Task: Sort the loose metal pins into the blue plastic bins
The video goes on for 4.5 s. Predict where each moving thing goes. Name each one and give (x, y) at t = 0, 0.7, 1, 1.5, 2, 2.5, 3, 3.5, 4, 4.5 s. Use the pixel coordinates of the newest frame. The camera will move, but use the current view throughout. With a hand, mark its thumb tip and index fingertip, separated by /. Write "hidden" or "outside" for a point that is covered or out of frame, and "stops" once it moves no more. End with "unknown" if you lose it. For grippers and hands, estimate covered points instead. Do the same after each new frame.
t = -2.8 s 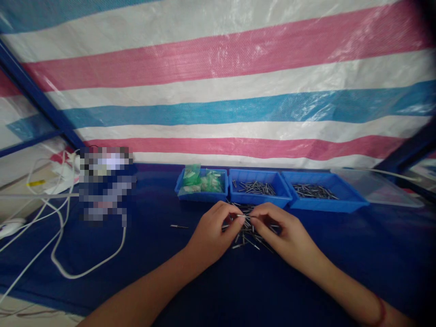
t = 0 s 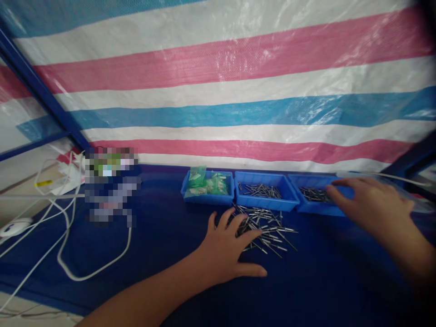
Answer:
metal pin: hidden hidden hidden (260, 221) (258, 217) (257, 223) (256, 222) (275, 214) hidden hidden
left hand: (269, 280)/(262, 231) (272, 267)/(264, 227) (257, 243)/(263, 229) (254, 230)/(257, 217) (251, 220)/(251, 212) (255, 222)/(254, 222) (255, 223)/(256, 221) (260, 230)/(260, 218) (222, 257)/(224, 233) (231, 247)/(230, 240)
right hand: (324, 187)/(328, 187) (271, 240)/(260, 231) (266, 233)/(260, 235) (268, 225)/(264, 227) (263, 223)/(259, 222) (257, 230)/(251, 229) (256, 228)/(253, 233) (278, 215)/(274, 216) (309, 193)/(307, 185) (269, 252)/(262, 239)

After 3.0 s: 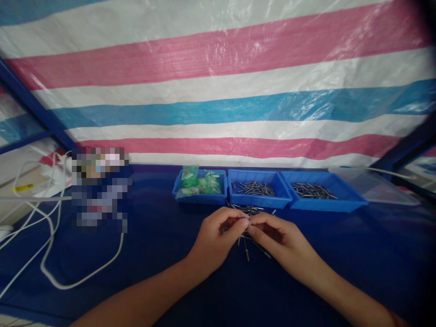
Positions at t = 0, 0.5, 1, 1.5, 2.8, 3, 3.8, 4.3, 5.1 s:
metal pin: (249, 223) (268, 213) hidden hidden hidden hidden hidden hidden hidden
metal pin: hidden hidden hidden hidden hidden hidden (246, 231) (248, 234) (253, 222)
left hand: (247, 223)/(249, 221) (253, 231)/(253, 218) (215, 259)/(218, 233) (225, 248)/(224, 241) (231, 230)/(233, 234) (233, 228)/(239, 224) (243, 229)/(252, 225) (247, 227)/(245, 228) (244, 224)/(246, 226)
right hand: (249, 229)/(246, 233) (271, 215)/(267, 216) (302, 190)/(300, 182) (263, 251)/(256, 239) (250, 251)/(242, 246) (249, 249)/(243, 243) (251, 238)/(246, 244) (250, 238)/(248, 245) (257, 228)/(254, 230)

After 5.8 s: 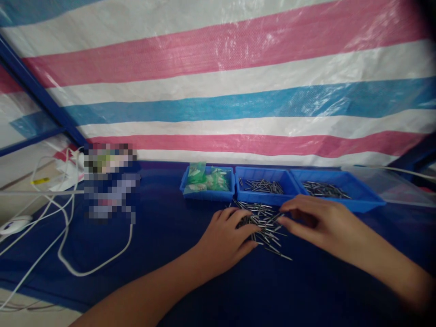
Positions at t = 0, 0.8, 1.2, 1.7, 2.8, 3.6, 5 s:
metal pin: hidden hidden (256, 220) (258, 220) (280, 196) hidden hidden
left hand: (258, 246)/(263, 233) (244, 216)/(252, 214) (251, 221)/(256, 216) (257, 228)/(257, 222) (259, 236)/(259, 221) (251, 234)/(252, 232) (255, 224)/(256, 223)
right hand: (283, 221)/(281, 213) (262, 231)/(255, 224) (261, 224)/(259, 225) (263, 223)/(262, 224) (287, 204)/(283, 203) (290, 205)/(286, 205) (271, 224)/(270, 227)

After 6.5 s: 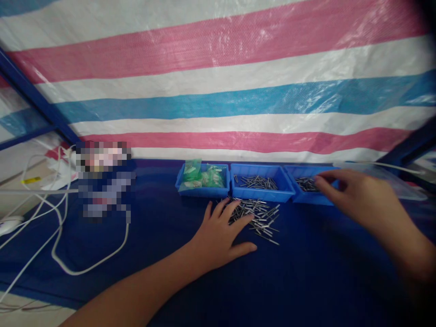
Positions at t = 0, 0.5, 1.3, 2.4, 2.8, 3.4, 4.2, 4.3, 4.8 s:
metal pin: hidden hidden (256, 218) (262, 204) hidden hidden hidden hidden hidden
left hand: (256, 251)/(254, 218) (250, 240)/(255, 219) (249, 229)/(251, 222) (253, 229)/(251, 214) (263, 259)/(269, 241) (252, 239)/(254, 235) (247, 217)/(253, 215) (249, 220)/(253, 215) (256, 228)/(253, 224)
right hand: (312, 184)/(315, 186) (268, 232)/(262, 219) (262, 221)/(260, 223) (268, 206)/(267, 206) (333, 174)/(340, 178) (267, 242)/(254, 222) (257, 220)/(253, 225) (259, 219)/(255, 221) (259, 218)/(257, 218)

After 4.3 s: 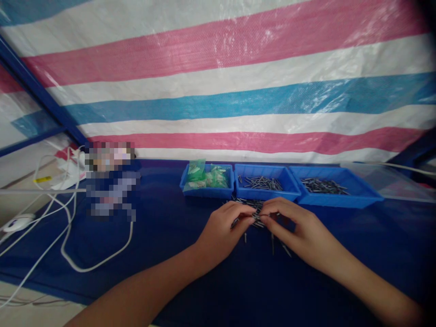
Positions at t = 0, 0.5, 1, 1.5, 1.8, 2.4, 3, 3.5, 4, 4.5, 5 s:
metal pin: (258, 215) (260, 218) (260, 215) (305, 179) hidden hidden hidden hidden hidden hidden hidden
metal pin: hidden hidden hidden hidden hidden hidden (259, 220) (257, 222) (260, 217) (323, 174) hidden
left hand: (255, 220)/(258, 215) (262, 228)/(259, 224) (256, 221)/(254, 216) (264, 261)/(261, 221) (263, 254)/(259, 216) (261, 248)/(258, 214) (259, 231)/(261, 224) (264, 234)/(262, 230) (257, 224)/(257, 222) (258, 237)/(254, 215) (249, 229)/(249, 224)
right hand: (265, 219)/(261, 222) (265, 218)/(263, 218) (267, 215)/(263, 219) (307, 188)/(307, 190) (279, 247)/(259, 220) (266, 229)/(260, 232) (264, 221)/(257, 219) (260, 225)/(259, 226) (267, 219)/(261, 220) (326, 175)/(327, 175) (260, 232)/(254, 222)

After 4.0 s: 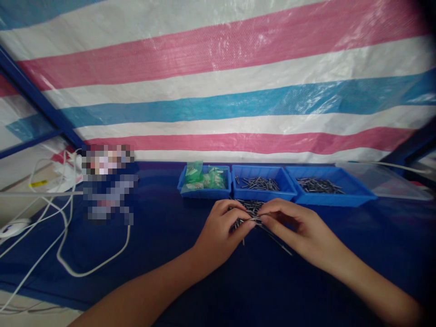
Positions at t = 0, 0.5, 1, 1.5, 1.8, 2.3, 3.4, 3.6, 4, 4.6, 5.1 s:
metal pin: (257, 218) (318, 174) hidden hidden hidden hidden hidden hidden hidden hidden hidden
left hand: (254, 225)/(254, 223) (256, 237)/(252, 215) (246, 230)/(247, 225) (248, 230)/(246, 225) (246, 229)/(246, 226) (247, 231)/(247, 225) (251, 223)/(254, 223) (252, 223)/(254, 224) (248, 217)/(247, 218) (254, 236)/(247, 207) (248, 225)/(248, 218)
right hand: (263, 219)/(258, 221) (321, 175)/(322, 175) (257, 233)/(251, 223) (259, 226)/(254, 227) (258, 225)/(254, 228) (258, 224)/(253, 227) (259, 217)/(257, 218) (258, 217)/(256, 218) (258, 217)/(254, 218) (294, 189)/(293, 186) (259, 218)/(252, 217)

